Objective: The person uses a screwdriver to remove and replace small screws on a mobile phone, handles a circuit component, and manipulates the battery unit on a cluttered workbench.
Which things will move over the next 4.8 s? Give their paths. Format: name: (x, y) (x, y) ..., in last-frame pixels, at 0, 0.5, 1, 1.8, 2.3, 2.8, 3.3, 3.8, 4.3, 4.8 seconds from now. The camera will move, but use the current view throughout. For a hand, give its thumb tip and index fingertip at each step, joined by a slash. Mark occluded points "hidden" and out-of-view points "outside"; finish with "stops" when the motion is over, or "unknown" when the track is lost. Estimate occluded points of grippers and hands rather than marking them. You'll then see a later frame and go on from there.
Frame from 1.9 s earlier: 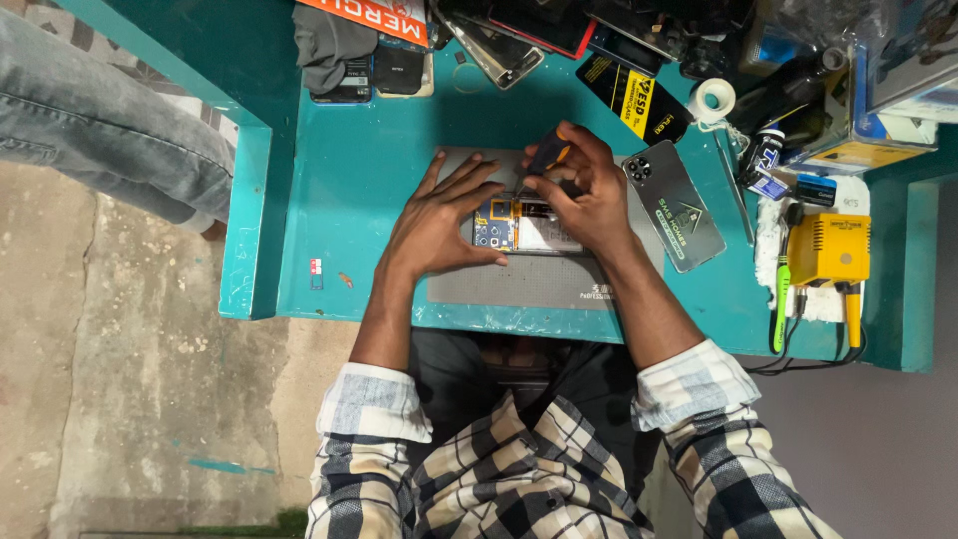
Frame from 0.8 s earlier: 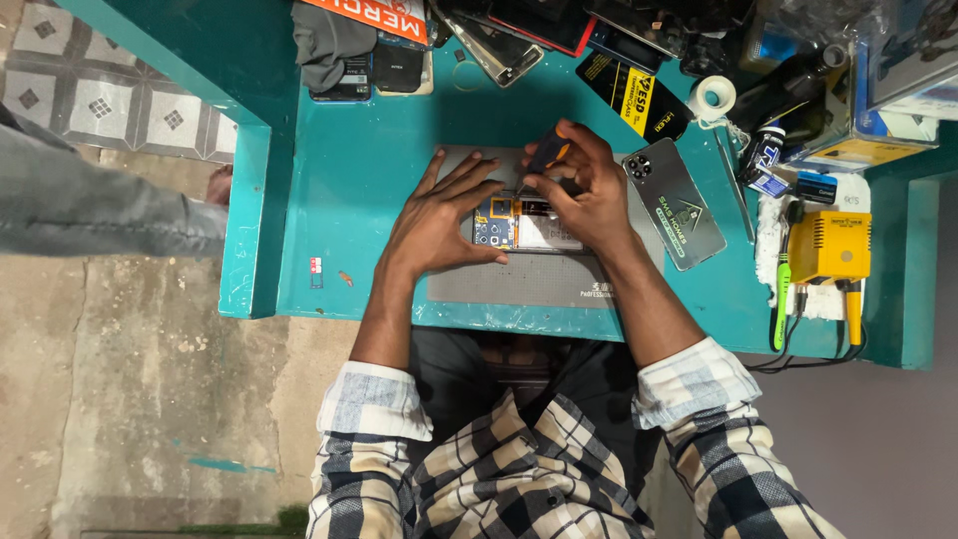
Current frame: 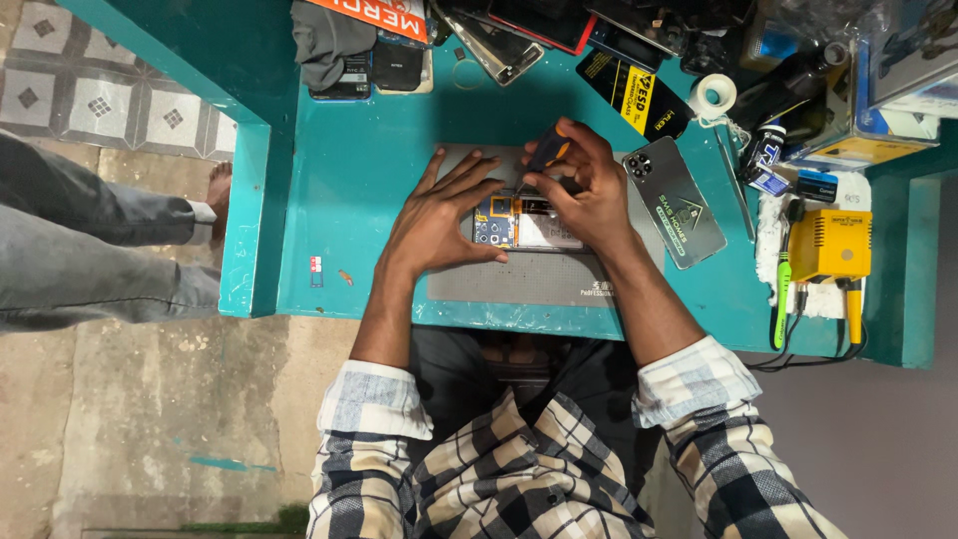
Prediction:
black and orange screwdriver: (546, 154) (544, 158) (533, 165) (529, 168) (521, 167) (527, 163) stops
right hand: (529, 179)/(560, 119) (528, 181)/(559, 125) (520, 190)/(536, 139) (531, 188)/(532, 137) (509, 196)/(516, 145) (516, 184)/(528, 130) (525, 184)/(532, 124) (518, 192)/(544, 133) (524, 182)/(538, 125) (522, 196)/(537, 134)

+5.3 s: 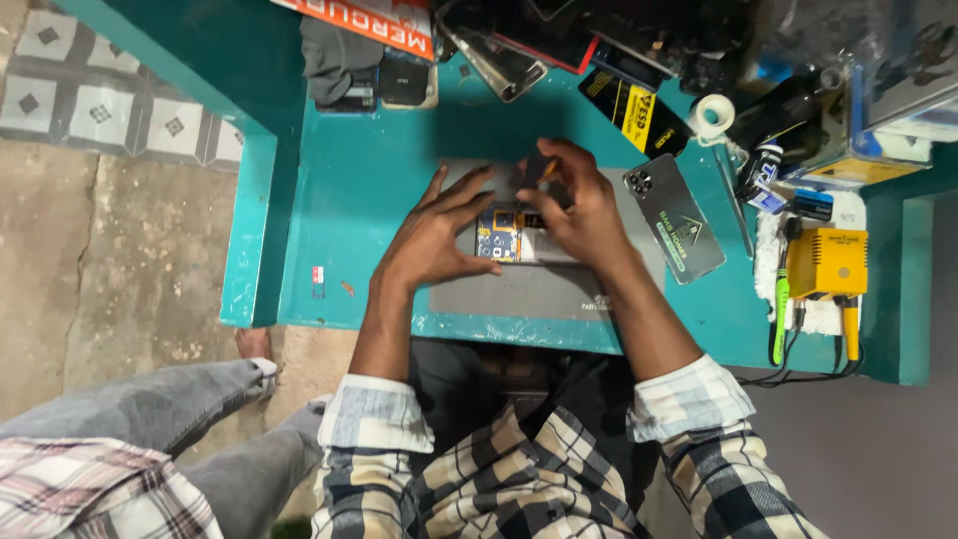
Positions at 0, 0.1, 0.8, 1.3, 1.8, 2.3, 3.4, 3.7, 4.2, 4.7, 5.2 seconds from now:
black and orange screwdriver: (540, 172) (534, 175) (543, 202) (535, 221) (534, 224) (530, 228) (524, 238) (517, 243) (519, 239) (521, 238) (528, 228)
right hand: (521, 197)/(542, 142) (529, 199)/(539, 142) (529, 228)/(551, 169) (525, 245)/(548, 196) (523, 248)/(543, 198) (524, 251)/(539, 206) (530, 251)/(528, 221) (512, 277)/(525, 232) (506, 267)/(525, 217) (515, 250)/(519, 214) (528, 243)/(533, 206)

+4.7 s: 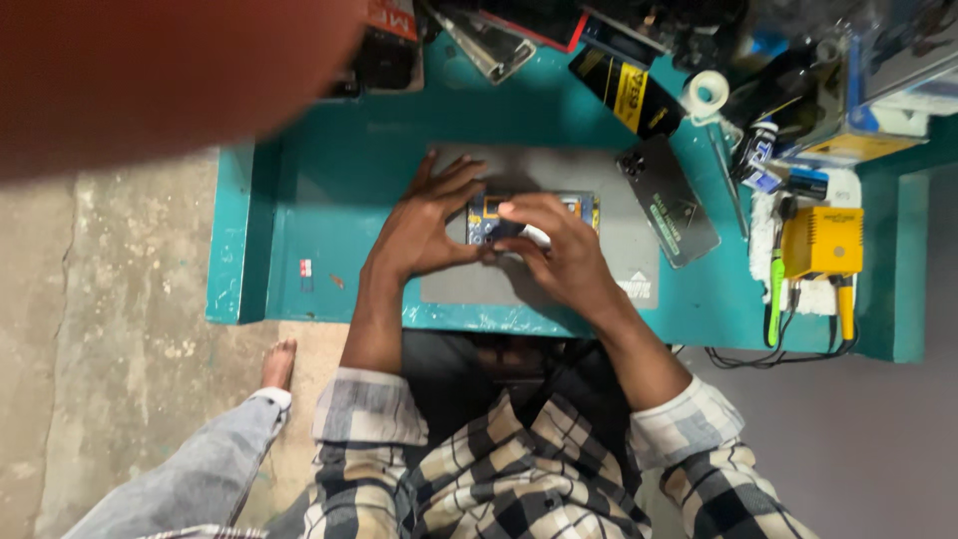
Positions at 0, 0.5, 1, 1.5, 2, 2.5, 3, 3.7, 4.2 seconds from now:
black and orange screwdriver: (507, 229) (515, 218) (519, 211) (515, 211) (517, 209) (520, 212) (518, 205) (513, 212) (519, 213)
left hand: (485, 259)/(483, 185) (489, 259)/(484, 177) (490, 252)/(485, 171) (491, 247)/(487, 166) (491, 252)/(488, 169) (494, 250)/(489, 174) stops
right hand: (502, 241)/(504, 204) (516, 234)/(518, 196) (526, 237)/(522, 194) (536, 230)/(525, 195) (527, 237)/(521, 192) (507, 242)/(530, 193) (506, 230)/(526, 183) (520, 234)/(519, 191) (505, 249)/(533, 194)

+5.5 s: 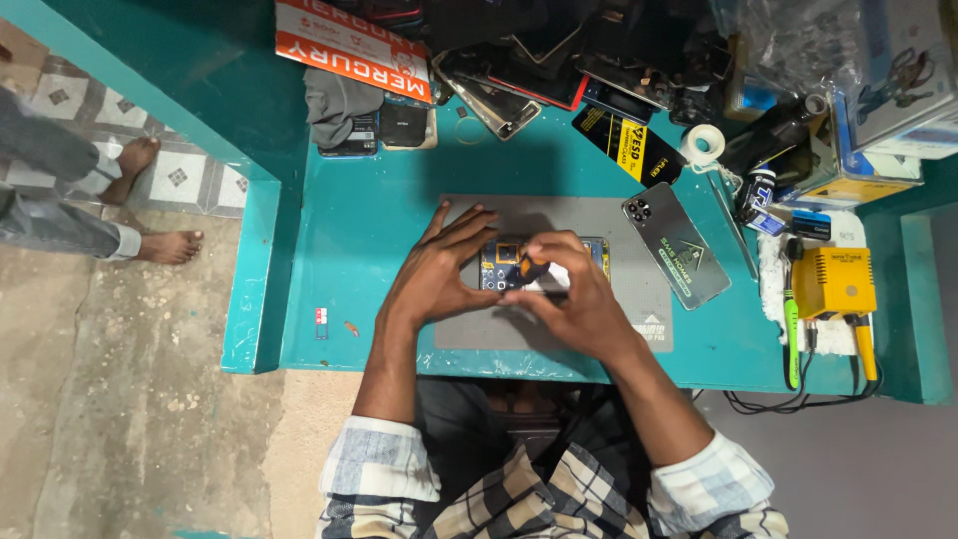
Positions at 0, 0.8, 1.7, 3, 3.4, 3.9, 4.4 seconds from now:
black and orange screwdriver: (525, 268) (529, 256) (525, 255) (530, 259) (529, 256) (535, 253) (535, 249)
right hand: (509, 303)/(537, 252) (522, 277)/(541, 233) (527, 274)/(528, 230) (516, 278)/(538, 233) (522, 280)/(533, 231) (524, 291)/(546, 237) (528, 272)/(540, 223)

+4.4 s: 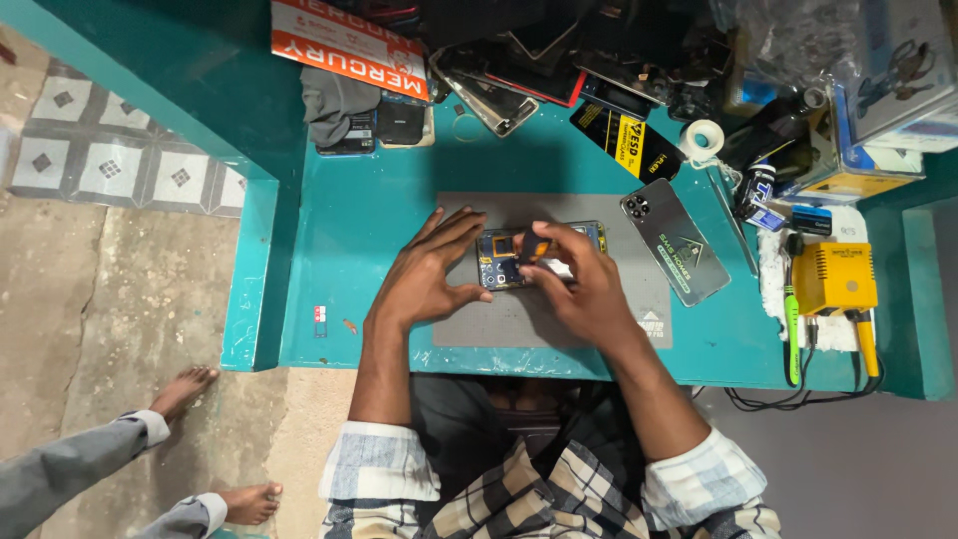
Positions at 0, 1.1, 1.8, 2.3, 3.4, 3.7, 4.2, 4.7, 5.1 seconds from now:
black and orange screwdriver: (531, 249) (512, 256) (488, 261) (495, 268) (481, 268) (475, 267) (488, 269) (493, 267) (485, 269)
right hand: (524, 272)/(536, 222) (498, 284)/(525, 238) (490, 281)/(489, 241) (478, 289)/(486, 246) (490, 289)/(466, 247) (482, 286)/(463, 248) (481, 300)/(476, 251) (482, 283)/(479, 241) (485, 286)/(465, 248)

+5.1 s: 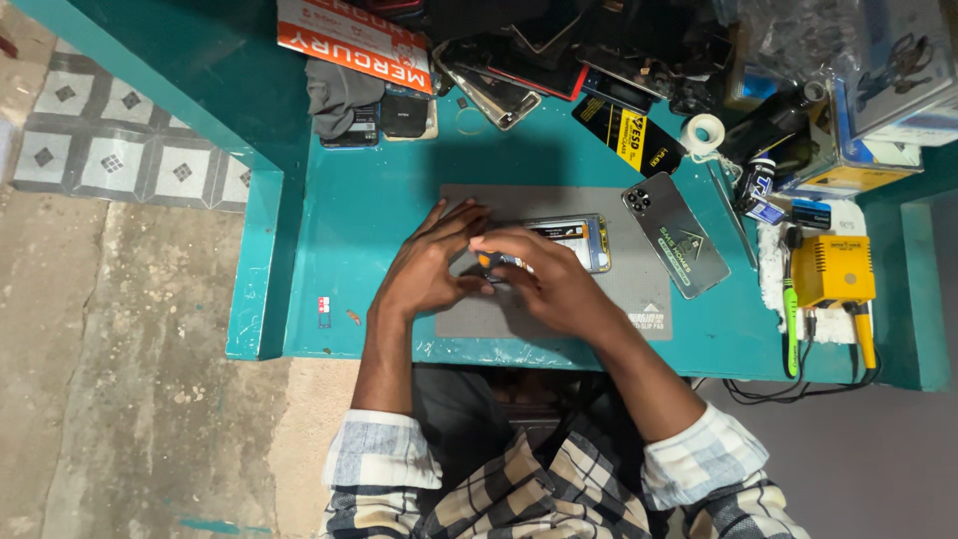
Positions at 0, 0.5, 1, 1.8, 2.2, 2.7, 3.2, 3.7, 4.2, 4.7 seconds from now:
right hand: (490, 277)/(472, 238) (483, 291)/(481, 238) (497, 272)/(484, 229) (485, 286)/(489, 225) (482, 278)/(483, 227) (488, 277)/(480, 232) (482, 288)/(482, 242) (479, 282)/(490, 232) (480, 271)/(491, 226) (489, 274)/(484, 234)

